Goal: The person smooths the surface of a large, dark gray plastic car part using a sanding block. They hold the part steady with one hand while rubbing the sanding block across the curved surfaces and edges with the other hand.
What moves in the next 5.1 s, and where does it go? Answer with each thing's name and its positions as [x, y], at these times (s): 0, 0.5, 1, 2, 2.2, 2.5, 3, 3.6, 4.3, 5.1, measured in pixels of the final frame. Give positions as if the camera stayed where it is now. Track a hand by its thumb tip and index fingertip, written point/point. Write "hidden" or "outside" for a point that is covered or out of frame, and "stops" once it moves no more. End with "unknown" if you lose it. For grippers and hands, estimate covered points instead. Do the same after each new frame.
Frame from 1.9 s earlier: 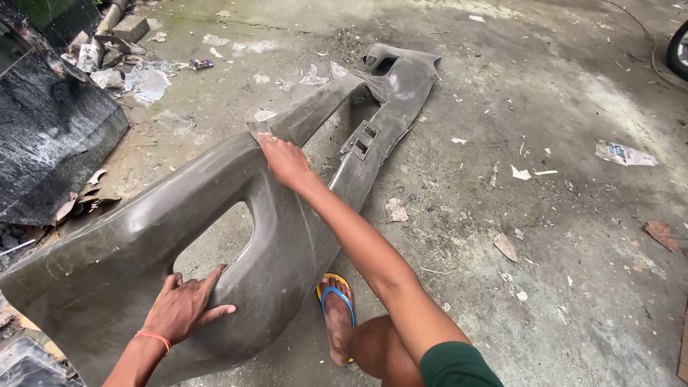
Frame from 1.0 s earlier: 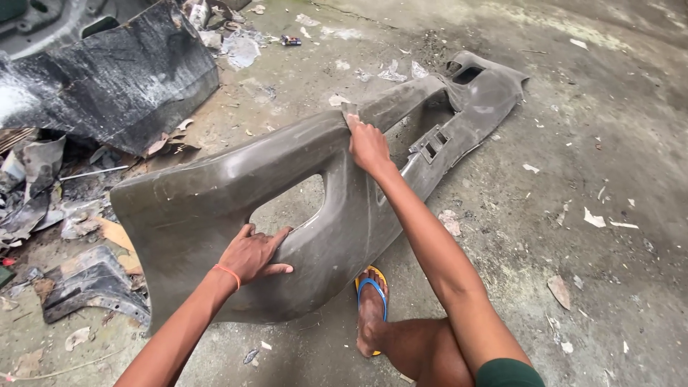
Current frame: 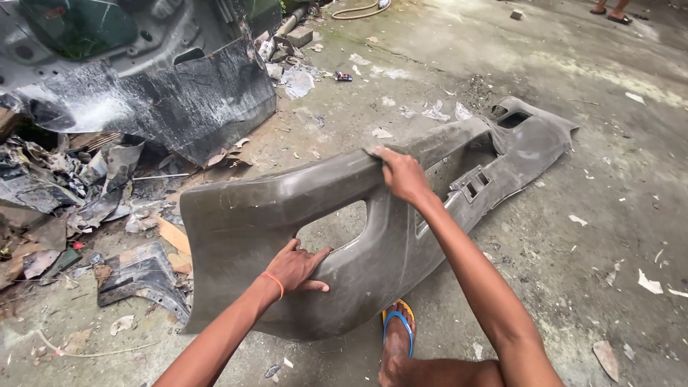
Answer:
small gray sanding pad: [374, 153] [331, 169] [299, 171] [263, 184] [271, 179] [321, 161] [373, 148] [356, 165] [359, 209] [352, 222]
right hand: [384, 170]/[372, 155] [353, 177]/[332, 174] [316, 189]/[306, 185] [281, 197]/[271, 196] [291, 189]/[276, 189] [355, 183]/[327, 170] [385, 180]/[371, 152] [373, 190]/[351, 176] [382, 221]/[363, 214] [371, 241]/[357, 228]

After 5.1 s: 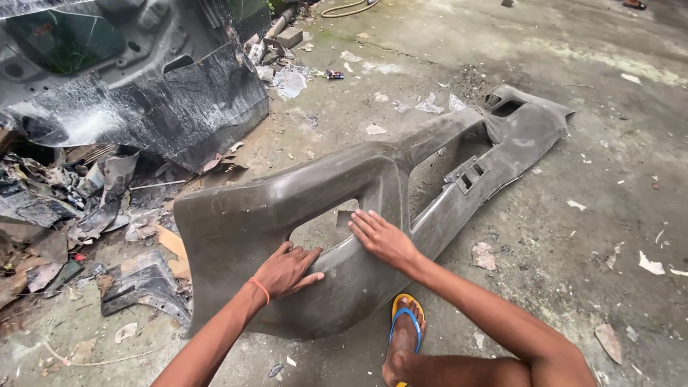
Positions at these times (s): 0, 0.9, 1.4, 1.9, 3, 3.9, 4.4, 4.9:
dark gray plastic car bumper: [391, 199] [389, 197] [389, 199] [388, 200] [377, 196] [380, 198] [388, 199] [389, 202]
small gray sanding pad: [345, 219] [348, 233] [346, 229] [324, 254] [324, 243] [306, 258] [312, 258] [317, 258]
left hand: [322, 277]/[319, 252] [300, 206]/[277, 170] [297, 209]/[274, 168] [298, 209]/[274, 177] stops
right hand: [365, 237]/[350, 225] [354, 255]/[345, 242] [363, 245]/[349, 237] [333, 265]/[322, 256] [330, 253]/[325, 247] [312, 267]/[305, 264] [321, 265]/[318, 267] [319, 264]/[317, 264]

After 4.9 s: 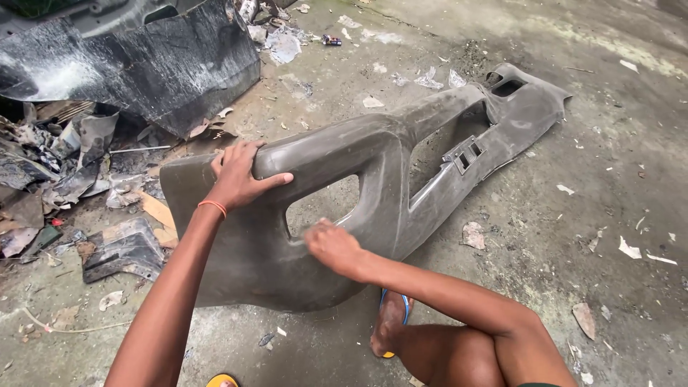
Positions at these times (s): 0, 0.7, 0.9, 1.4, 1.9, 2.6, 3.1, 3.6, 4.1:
small gray sanding pad: [311, 232] [298, 242] [322, 222] [310, 232] [298, 245] [339, 215] [337, 216] [326, 223] [316, 230]
right hand: [313, 239]/[311, 239] [316, 252]/[298, 247] [334, 235]/[322, 232] [318, 246]/[308, 237] [305, 258]/[295, 249] [343, 230]/[344, 220] [337, 232]/[334, 224] [337, 236]/[324, 231] [324, 244]/[313, 237]

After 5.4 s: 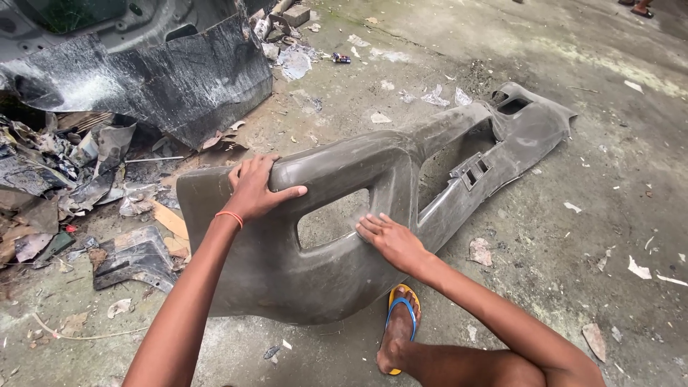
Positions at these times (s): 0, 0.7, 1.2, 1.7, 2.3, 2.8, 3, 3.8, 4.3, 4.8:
dark gray plastic car bumper: [400, 190] [398, 189] [395, 188] [394, 188] [392, 187] [390, 185] [388, 184] [386, 181] [388, 184] [393, 183]
small gray sanding pad: [362, 221] [359, 209] [385, 187] [367, 201] [376, 200] [371, 188] [363, 186] [303, 212] [301, 248] [346, 220]
right hand: [374, 237]/[358, 228] [374, 232]/[360, 218] [401, 212]/[383, 196] [387, 216]/[373, 200] [379, 205]/[385, 193] [367, 205]/[374, 179] [357, 207]/[367, 177] [303, 237]/[301, 208] [323, 255]/[303, 248] [351, 242]/[338, 225]

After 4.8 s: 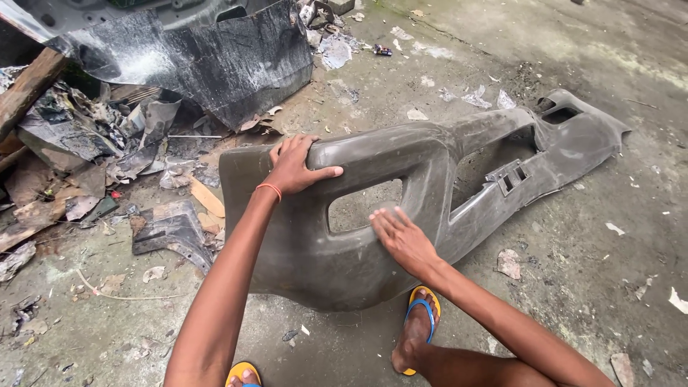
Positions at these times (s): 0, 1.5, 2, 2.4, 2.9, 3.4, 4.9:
dark gray plastic car bumper: [433, 183] [440, 194] [442, 199] [444, 201] [447, 208] [452, 213] [465, 243]
small gray sanding pad: [378, 215] [358, 153] [340, 155] [371, 147] [361, 163] [435, 161] [479, 178]
left hand: [341, 173]/[322, 142] [323, 209]/[308, 167] [324, 211]/[310, 165] [325, 217]/[313, 169] [331, 234]/[323, 185] [333, 248]/[320, 200] [339, 291]/[332, 240]
right hand: [381, 238]/[370, 219] [378, 171]/[353, 159] [345, 164]/[340, 165] [378, 151]/[372, 154] [377, 176]/[364, 174] [453, 177]/[437, 174] [513, 206]/[480, 189]

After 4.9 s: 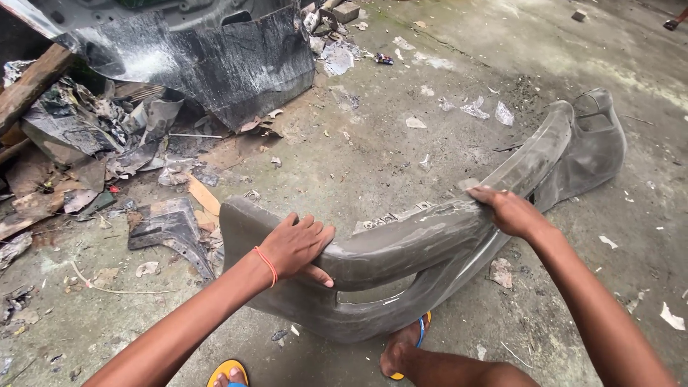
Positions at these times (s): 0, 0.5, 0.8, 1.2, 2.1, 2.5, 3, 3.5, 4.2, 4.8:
dark gray plastic car bumper: [451, 247] [452, 248] [452, 249] [454, 249] [455, 251] [457, 251] [458, 249] [459, 245] [438, 203] [431, 186]
small gray sanding pad: [469, 186] [465, 188] [459, 191] [480, 187] [464, 193] [428, 215] [429, 212] [429, 213] [439, 182] [418, 187]
left hand: [327, 291]/[323, 240] [326, 291]/[321, 241] [326, 292]/[321, 243] [325, 291]/[320, 244] [326, 292]/[319, 246] [331, 292]/[318, 247] [359, 281]/[338, 250] [357, 275]/[336, 252] [336, 179]/[311, 165] [330, 148]/[307, 139]
right hand: [501, 214]/[470, 197] [490, 211]/[464, 199] [485, 212]/[460, 203] [499, 215]/[476, 199] [492, 217]/[466, 204] [467, 238]/[429, 222] [472, 240]/[438, 222] [470, 245]/[429, 216] [452, 208]/[437, 181] [427, 208]/[411, 191]

